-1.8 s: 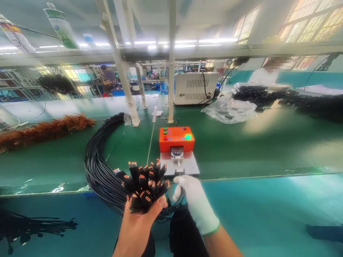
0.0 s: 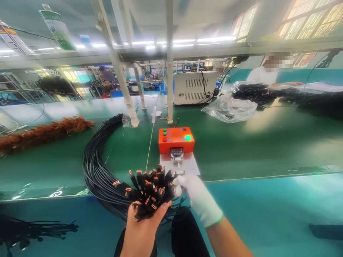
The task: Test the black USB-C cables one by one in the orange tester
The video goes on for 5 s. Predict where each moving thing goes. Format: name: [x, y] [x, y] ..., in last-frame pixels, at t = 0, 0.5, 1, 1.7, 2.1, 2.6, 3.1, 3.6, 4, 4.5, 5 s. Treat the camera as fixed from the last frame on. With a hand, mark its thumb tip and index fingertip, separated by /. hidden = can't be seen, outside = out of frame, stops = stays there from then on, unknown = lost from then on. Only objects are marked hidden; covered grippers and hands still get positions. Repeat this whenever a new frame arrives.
bundle of black USB-C cables: [148, 194] [152, 190] [143, 189] [147, 192] [145, 189] [146, 192] [146, 196] [146, 197] [151, 191] [145, 194] [145, 196]
left hand: [170, 197]/[168, 184] [168, 201]/[170, 196] [165, 197]/[162, 185] [167, 199]/[166, 195] [165, 199]/[165, 192] [166, 201]/[165, 190] [165, 203]/[164, 203] [168, 203]/[165, 194] [167, 205]/[164, 195] [166, 207]/[162, 196] [170, 206]/[163, 195]
right hand: [177, 177]/[173, 181] [188, 190]/[189, 191] [185, 180]/[181, 192] [178, 178]/[178, 186] [183, 189]/[189, 200] [185, 181]/[181, 193] [179, 180]/[178, 186] [178, 177]/[176, 183] [193, 190]/[195, 199] [183, 182]/[180, 190] [179, 178]/[176, 184]

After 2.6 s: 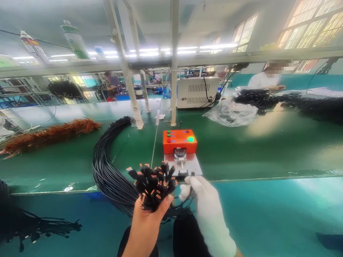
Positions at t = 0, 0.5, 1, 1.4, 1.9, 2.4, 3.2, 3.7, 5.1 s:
bundle of black USB-C cables: [152, 187] [152, 190] [153, 191] [157, 187] [152, 188] [152, 190] [164, 189] [152, 187] [158, 187]
black USB-C cable: [190, 187] [184, 190] [184, 190] hidden hidden hidden hidden hidden hidden
black USB-C cable: hidden hidden hidden hidden hidden hidden [185, 180] [187, 192] hidden
left hand: [171, 195]/[170, 186] [170, 197]/[169, 197] [173, 196]/[170, 189] [172, 199]/[169, 190] [171, 199]/[168, 190] [175, 198]/[168, 190] [177, 204]/[177, 196] [170, 197]/[168, 190] [172, 200]/[172, 187]
right hand: [188, 178]/[184, 189] [182, 179]/[181, 185] [181, 176]/[179, 181] [195, 188]/[197, 197] [186, 180]/[183, 188] [182, 177]/[179, 183] [186, 184]/[181, 179] [184, 181]/[186, 187] [179, 188]/[174, 185]

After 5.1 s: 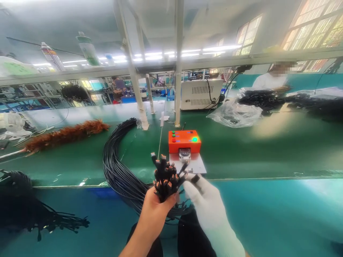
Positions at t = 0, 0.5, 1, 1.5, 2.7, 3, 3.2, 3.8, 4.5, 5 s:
bundle of black USB-C cables: [166, 182] [165, 182] [172, 198] [167, 199] [155, 187] [153, 190] [154, 191] [158, 183] [160, 185] [166, 184]
black USB-C cable: [193, 180] [194, 190] [198, 214] [190, 219] [190, 191] [189, 190] [191, 188] hidden hidden hidden
left hand: [178, 193]/[178, 182] [179, 202]/[178, 177] [186, 215]/[183, 193] [179, 219]/[180, 206] [173, 195]/[172, 192] [173, 192]/[171, 188] [172, 192]/[170, 188] [174, 189]/[172, 184] [178, 190]/[177, 187] [181, 188]/[180, 184]
right hand: [185, 181]/[180, 180] [175, 194]/[179, 191] [183, 210]/[182, 213] [198, 210]/[195, 211] [189, 181]/[184, 186] [189, 176]/[185, 183] [188, 176]/[184, 180] [188, 179]/[188, 187] [188, 176]/[184, 180] [189, 174]/[184, 176]

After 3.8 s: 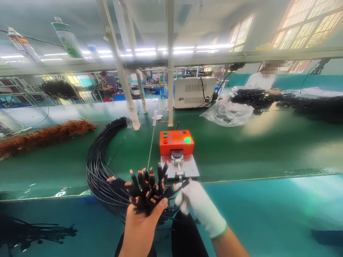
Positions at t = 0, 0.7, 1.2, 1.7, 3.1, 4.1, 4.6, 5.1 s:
bundle of black USB-C cables: [146, 193] [147, 196] [155, 194] [154, 191] [153, 198] [146, 182] [140, 199] [156, 194]
black USB-C cable: hidden hidden hidden hidden hidden hidden [178, 182] [182, 194]
left hand: [164, 199]/[162, 192] [168, 201]/[167, 197] [172, 198]/[170, 192] [169, 196]/[169, 191] [169, 203]/[169, 203] [164, 191]/[164, 195] [158, 201]/[158, 201] [164, 203]/[168, 204]
right hand: [180, 184]/[180, 193] [180, 182]/[176, 185] [181, 179]/[176, 181] [181, 179]/[176, 181] [177, 178]/[177, 183] [185, 220]/[181, 211] [178, 191]/[174, 190] [181, 184]/[179, 189]

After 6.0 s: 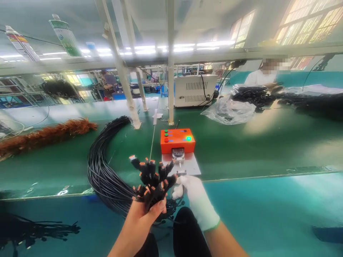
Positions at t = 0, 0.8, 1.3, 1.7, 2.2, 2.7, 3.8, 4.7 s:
bundle of black USB-C cables: [152, 187] [161, 190] [151, 189] [150, 187] [157, 187] [147, 186] [154, 184] [149, 183]
left hand: [163, 197]/[167, 190] [171, 201]/[174, 204] [167, 197]/[169, 197] [165, 196]/[168, 196] [170, 197]/[169, 196] [162, 195]/[165, 196] [164, 195]/[167, 199] [164, 194]/[165, 195]
right hand: [181, 177]/[177, 183] [191, 187]/[184, 191] [182, 179]/[178, 185] [182, 175]/[178, 181] [189, 189]/[190, 196] [186, 181]/[181, 188] [183, 188]/[186, 194] [182, 179]/[178, 183]

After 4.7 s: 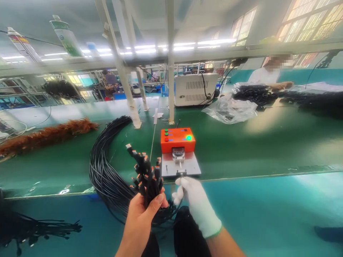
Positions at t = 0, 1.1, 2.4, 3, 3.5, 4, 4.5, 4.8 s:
bundle of black USB-C cables: [148, 183] [158, 183] [152, 183] [154, 184] [156, 188] [151, 189] [161, 182] [153, 181]
black USB-C cable: hidden [178, 179] [181, 186] hidden hidden hidden hidden hidden
left hand: [163, 193]/[164, 194] [170, 198]/[169, 193] [168, 195]/[165, 191] [165, 191]/[167, 186] [170, 197]/[170, 188] [167, 195]/[167, 188] [169, 193]/[170, 196] [166, 191]/[168, 188]
right hand: [182, 178]/[178, 183] [188, 187]/[187, 174] [181, 181]/[181, 190] [177, 185]/[168, 188] [184, 176]/[178, 185] [182, 171]/[176, 181] [186, 186]/[188, 195] [184, 181]/[177, 185]

